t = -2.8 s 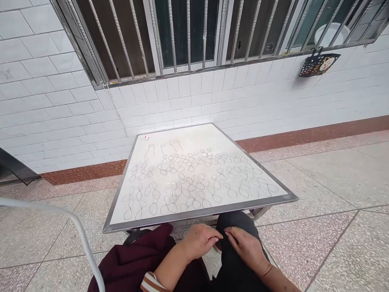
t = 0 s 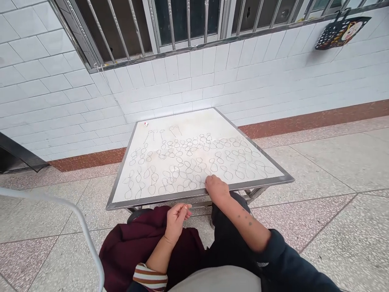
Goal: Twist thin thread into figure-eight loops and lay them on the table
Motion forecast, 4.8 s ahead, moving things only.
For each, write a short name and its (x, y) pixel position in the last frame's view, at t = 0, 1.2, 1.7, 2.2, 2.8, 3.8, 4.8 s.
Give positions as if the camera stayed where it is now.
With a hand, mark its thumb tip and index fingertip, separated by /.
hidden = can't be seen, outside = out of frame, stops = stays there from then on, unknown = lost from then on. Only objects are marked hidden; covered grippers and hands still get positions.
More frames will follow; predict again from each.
thin dark thread loop: (208, 174) (194, 196) (195, 201) (194, 202) (197, 210) (198, 223) (193, 205)
left hand: (187, 206)/(191, 207) (189, 197)/(185, 187) (193, 203)/(189, 191) (191, 203)/(186, 191) (194, 215)/(194, 199) (196, 228)/(202, 207) (187, 206)/(179, 193)
right hand: (207, 183)/(208, 184) (195, 196)/(196, 197) (196, 196)/(197, 199) (199, 200)/(195, 197) (215, 208)/(202, 208) (211, 224)/(200, 227) (199, 210)/(195, 208)

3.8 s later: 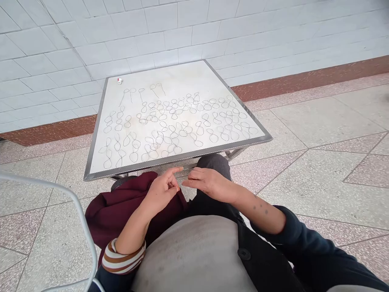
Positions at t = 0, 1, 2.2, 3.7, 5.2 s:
thin dark thread loop: (181, 185) (175, 169) (167, 173) (164, 176) (166, 172)
left hand: (179, 189)/(185, 170) (170, 171)/(162, 159) (165, 170)/(153, 155) (159, 170)/(145, 157) (160, 174)/(137, 151)
right hand: (193, 184)/(183, 187) (182, 174)/(178, 172) (172, 179)/(169, 178) (173, 177)/(164, 180) (176, 164)/(170, 167)

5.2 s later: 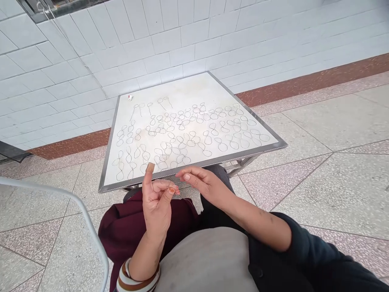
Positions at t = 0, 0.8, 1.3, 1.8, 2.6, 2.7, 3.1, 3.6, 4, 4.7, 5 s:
thin dark thread loop: (177, 185) (182, 187) (181, 185) (174, 186) (173, 184) (173, 184) (174, 183) (170, 184) (171, 184) (162, 184) (162, 185)
left hand: (171, 188)/(150, 165) (182, 190)/(163, 168) (181, 187)/(167, 167) (170, 182)/(153, 167) (171, 181)/(159, 169) (171, 181)/(159, 169) (171, 179)/(156, 168) (161, 176)/(147, 166) (140, 174)/(126, 164) (156, 178)/(137, 165) (154, 178)/(136, 165)
right hand: (186, 177)/(181, 179) (181, 179)/(177, 177) (180, 182)/(179, 181) (179, 190)/(176, 193) (179, 189)/(175, 191) (179, 190)/(175, 192) (180, 187)/(178, 192) (181, 191)/(181, 198) (200, 188)/(197, 193) (171, 186)/(165, 190) (173, 189)/(168, 194)

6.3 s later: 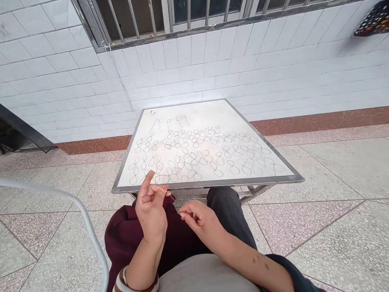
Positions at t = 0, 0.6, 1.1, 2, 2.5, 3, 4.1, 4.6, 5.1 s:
thin dark thread loop: (175, 203) (177, 209) (197, 201) (197, 195) (185, 199) (185, 199) (194, 116) stops
left hand: (166, 186)/(152, 172) (166, 188)/(154, 173) (194, 203)/(183, 180) (197, 198)/(188, 180) (179, 185)/(169, 173) (175, 184)/(169, 173) (205, 203)/(211, 201) unknown
right hand: (184, 213)/(183, 218) (194, 223)/(194, 229) (200, 188)/(191, 187) (197, 188)/(192, 189) (194, 204)/(192, 203) (196, 201)/(194, 205) (203, 122)/(202, 121) (195, 123)/(196, 123) (209, 137)/(209, 140)

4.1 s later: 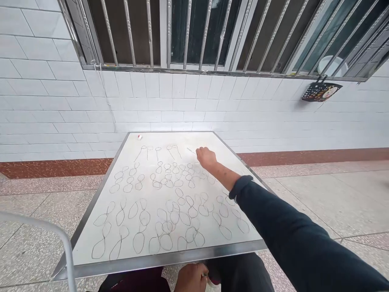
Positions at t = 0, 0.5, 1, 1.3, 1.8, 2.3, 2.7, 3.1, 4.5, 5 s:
thin dark thread loop: hidden hidden (220, 225) (220, 225) (220, 225) (219, 240) (220, 242) (220, 241) outside outside
right hand: (199, 157)/(198, 156) (188, 155)/(189, 155) (209, 178)/(208, 181) (228, 242)/(224, 243) (207, 233)/(207, 234) (215, 235)/(217, 236) (215, 238)/(218, 236) (217, 239)/(218, 238) (225, 283)/(218, 282) outside

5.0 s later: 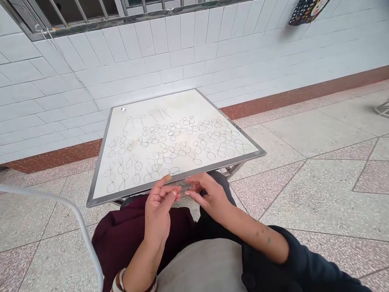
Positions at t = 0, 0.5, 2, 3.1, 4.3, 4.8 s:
thin dark thread loop: (183, 191) (178, 196) (173, 194) (171, 194) (170, 191) (163, 192)
left hand: (175, 190)/(169, 178) (178, 196)/(170, 180) (176, 196)/(165, 178) (173, 192)/(164, 178) (170, 189)/(161, 178) (155, 183)/(143, 175)
right hand: (188, 191)/(185, 184) (182, 189)/(179, 187) (180, 190)/(179, 187) (181, 193)/(178, 195) (179, 192)/(177, 192) (184, 192)/(186, 193)

